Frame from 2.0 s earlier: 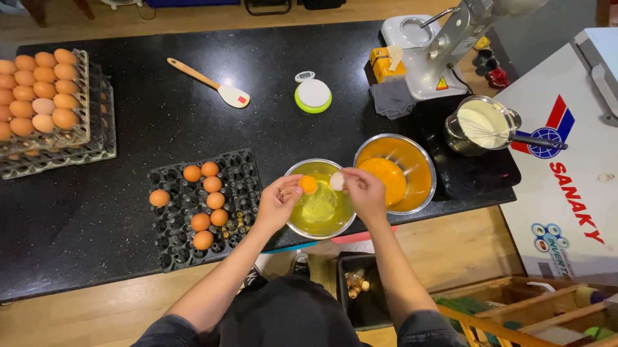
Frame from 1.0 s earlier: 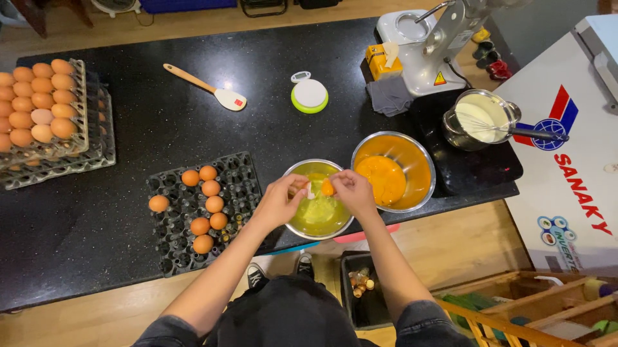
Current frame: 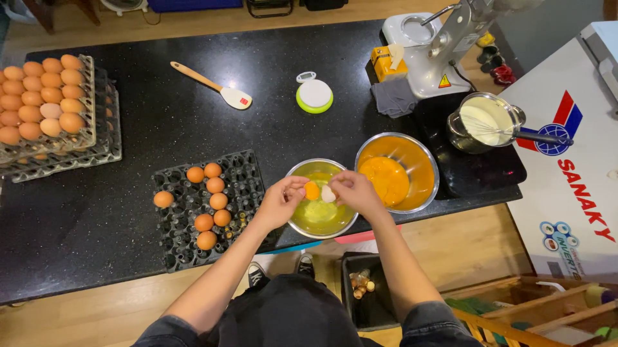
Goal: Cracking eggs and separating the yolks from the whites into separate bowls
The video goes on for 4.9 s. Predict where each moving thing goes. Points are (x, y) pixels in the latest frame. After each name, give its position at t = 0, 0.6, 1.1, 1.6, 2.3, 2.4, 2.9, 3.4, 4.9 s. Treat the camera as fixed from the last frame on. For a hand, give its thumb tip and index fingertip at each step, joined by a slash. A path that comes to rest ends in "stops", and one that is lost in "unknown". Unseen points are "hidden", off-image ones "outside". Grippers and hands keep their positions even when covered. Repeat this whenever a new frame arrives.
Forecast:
small eggshell half: (311, 191) (308, 194) (307, 197) (297, 190) (291, 188) (292, 187) (299, 188) (290, 187) (296, 187)
large eggshell half: (328, 194) (323, 195) (333, 200) (312, 220) (300, 232) (307, 223) (355, 190) (301, 220) (321, 204)
left hand: (304, 191)/(308, 180) (305, 191)/(308, 188) (305, 197)/(307, 189) (294, 192)/(294, 184) (286, 188)/(286, 180) (285, 188)/(285, 180) (294, 188)/(294, 182) (284, 188)/(285, 180) (292, 188)/(292, 180)
right hand: (332, 187)/(329, 182) (328, 187)/(324, 182) (330, 188)/(333, 191) (305, 212)/(306, 208) (292, 223)/(295, 218) (300, 214)/(301, 208) (356, 178)/(356, 176) (292, 212)/(297, 212) (318, 195)/(321, 194)

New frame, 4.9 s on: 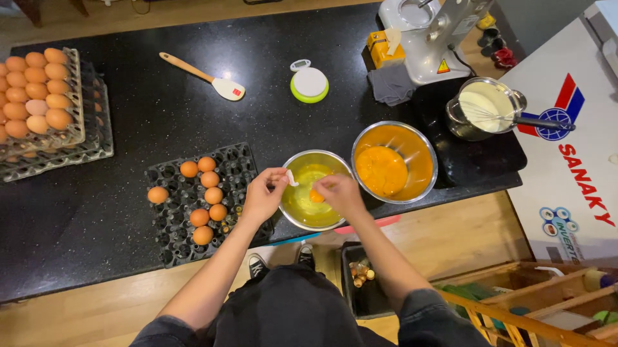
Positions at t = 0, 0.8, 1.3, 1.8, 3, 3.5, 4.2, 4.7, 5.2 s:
large eggshell half: (317, 195) (291, 213) (315, 191) (376, 167) (401, 256) hidden hidden hidden hidden
brown egg: (217, 212) (217, 212) (217, 212) (217, 212) (217, 212) (220, 211) (242, 201) (342, 200) (344, 198)
left hand: (286, 179)/(286, 172) (276, 183)/(275, 175) (277, 177)/(277, 170) (296, 181)/(296, 174) (217, 213)/(214, 201) (215, 217)/(209, 220) (249, 210)/(236, 195) (314, 199)/(300, 184) (302, 190)/(293, 181)
right hand: (314, 186)/(316, 185) (284, 206)/(288, 201) (310, 182)/(312, 178) (371, 165)/(374, 159) (413, 256)/(401, 260) (366, 217)/(367, 213) (302, 219)/(306, 204) (340, 210)/(344, 190) (343, 207)/(344, 189)

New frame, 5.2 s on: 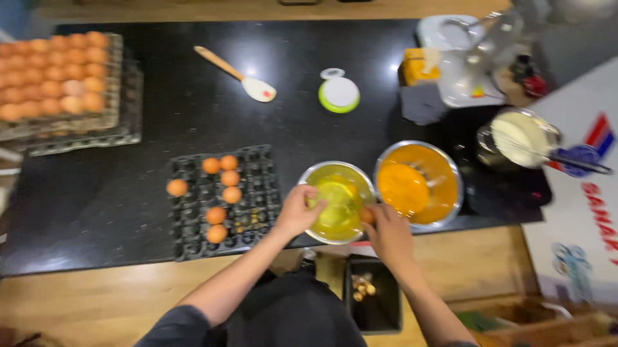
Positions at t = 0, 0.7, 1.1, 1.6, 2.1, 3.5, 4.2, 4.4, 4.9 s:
brown egg: (367, 216) (344, 207) (340, 206) (339, 204) (339, 202) (350, 203) (352, 201) (355, 195) (352, 194)
small eggshell half: hidden hidden hidden hidden hidden (334, 194) (338, 174) (335, 180) (338, 191)
left hand: (324, 202)/(315, 192) (344, 216)/(345, 198) (336, 215)/(335, 198) (338, 212)/(335, 196) (332, 210)/(332, 195) (331, 200)/(328, 184) (335, 183)/(340, 168) (332, 190)/(336, 170) (336, 198)/(335, 180)
right hand: (364, 225)/(368, 207) (344, 210)/(352, 203) (338, 215)/(344, 203) (336, 214)/(344, 197) (343, 210)/(349, 194) (358, 203)/(353, 195) (361, 199)/(357, 195) (366, 195)/(361, 189) (353, 191)/(355, 185)

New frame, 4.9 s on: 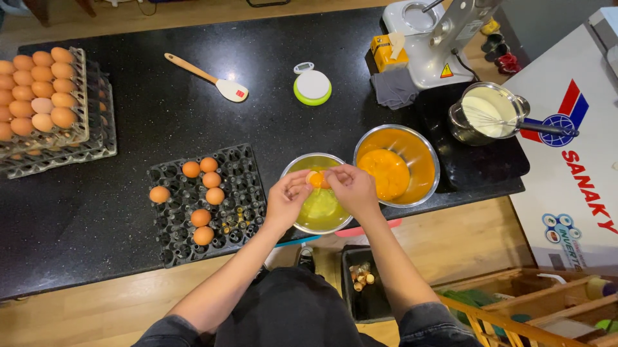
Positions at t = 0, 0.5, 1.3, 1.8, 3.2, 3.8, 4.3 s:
brown egg: (326, 180) (332, 182) (329, 179) (328, 183) (307, 210) (399, 162) (333, 177)
small eggshell half: (313, 179) (308, 176) (311, 177) (305, 179) (293, 181) (301, 186) (309, 182)
left hand: (312, 186)/(309, 169) (305, 182)/(303, 165) (309, 183)/(314, 168) (304, 186)/(306, 170) (290, 186)/(292, 172) (299, 192)/(299, 178) (309, 188)/(303, 174)
right hand: (327, 177)/(329, 171) (336, 178)/(333, 177) (335, 169)/(333, 177) (335, 177)/(328, 177) (305, 199)/(302, 195) (393, 154)/(398, 159) (338, 173)/(343, 170)

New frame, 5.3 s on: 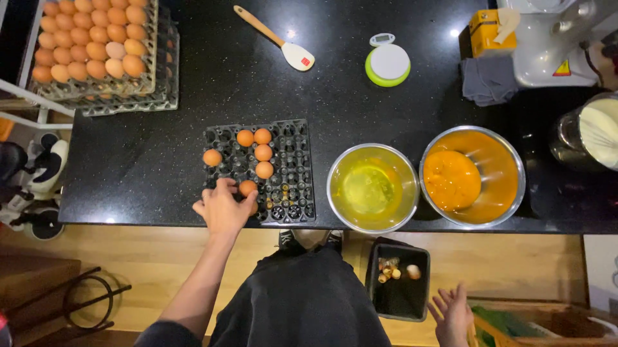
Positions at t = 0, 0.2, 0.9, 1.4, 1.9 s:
left hand: (255, 194)/(234, 187) (250, 195)/(231, 184) (250, 219)/(231, 208) (258, 216)/(248, 206) (209, 159)/(188, 152)
right hand: (463, 284)/(448, 290) (442, 248)/(443, 249) (363, 221)/(364, 217) (344, 214)/(345, 213) (334, 213)/(334, 211)

